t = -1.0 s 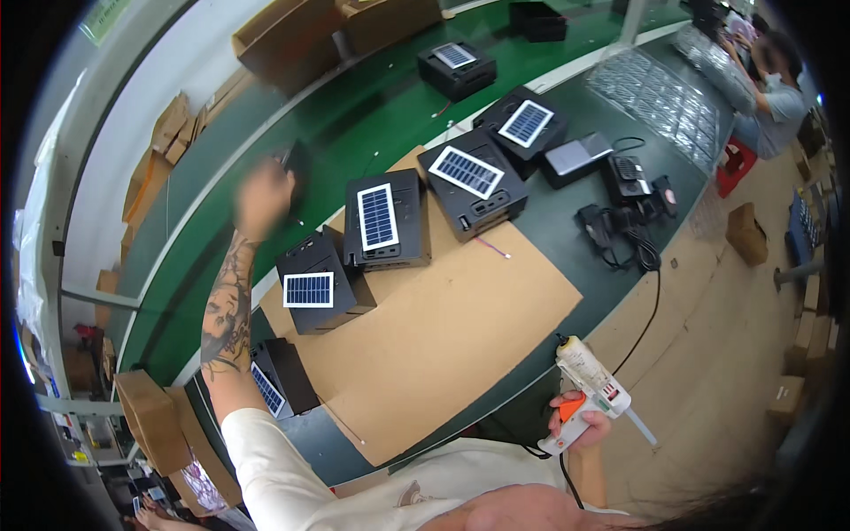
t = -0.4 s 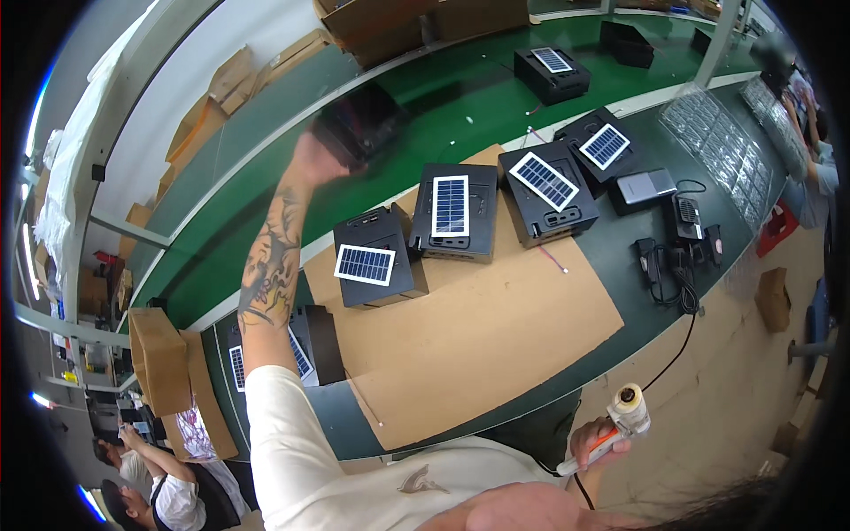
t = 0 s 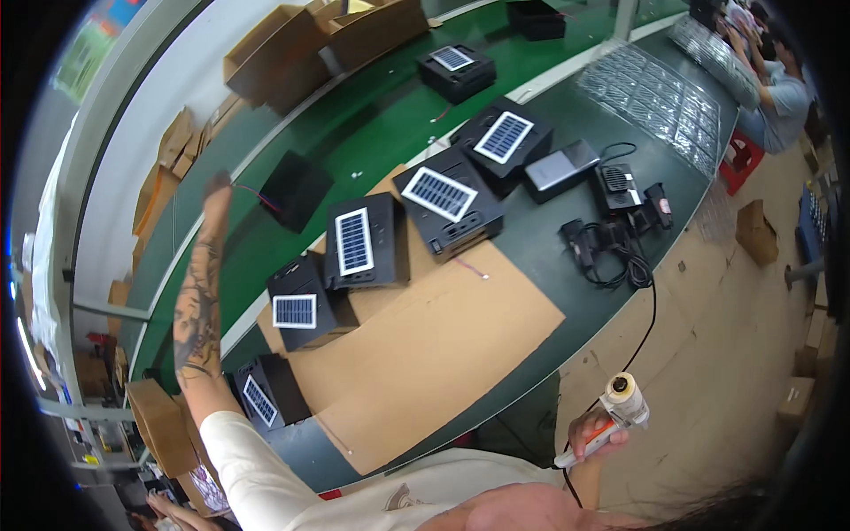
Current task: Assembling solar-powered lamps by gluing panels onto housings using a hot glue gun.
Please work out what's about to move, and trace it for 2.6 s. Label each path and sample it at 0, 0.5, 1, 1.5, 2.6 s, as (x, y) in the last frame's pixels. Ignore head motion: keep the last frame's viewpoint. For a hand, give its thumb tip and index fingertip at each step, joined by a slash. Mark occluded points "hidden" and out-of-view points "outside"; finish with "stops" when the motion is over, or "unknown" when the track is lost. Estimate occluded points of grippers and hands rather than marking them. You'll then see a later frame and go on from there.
white hot glue gun: (620, 409) (653, 397) (647, 408) (582, 433) (472, 448)
black lamp housing with solar panel: (457, 72) (501, 67) (461, 67) (359, 421) (356, 425)
left hand: (245, 158)/(248, 160) (493, 83)/(470, 42) (423, 109)/(415, 22) (376, 457)/(363, 398) (341, 466)/(327, 405)
right hand: (616, 446)/(600, 430) (641, 426)/(634, 406) (640, 436)/(623, 420) (586, 458)/(555, 458) (479, 494)/(462, 421)

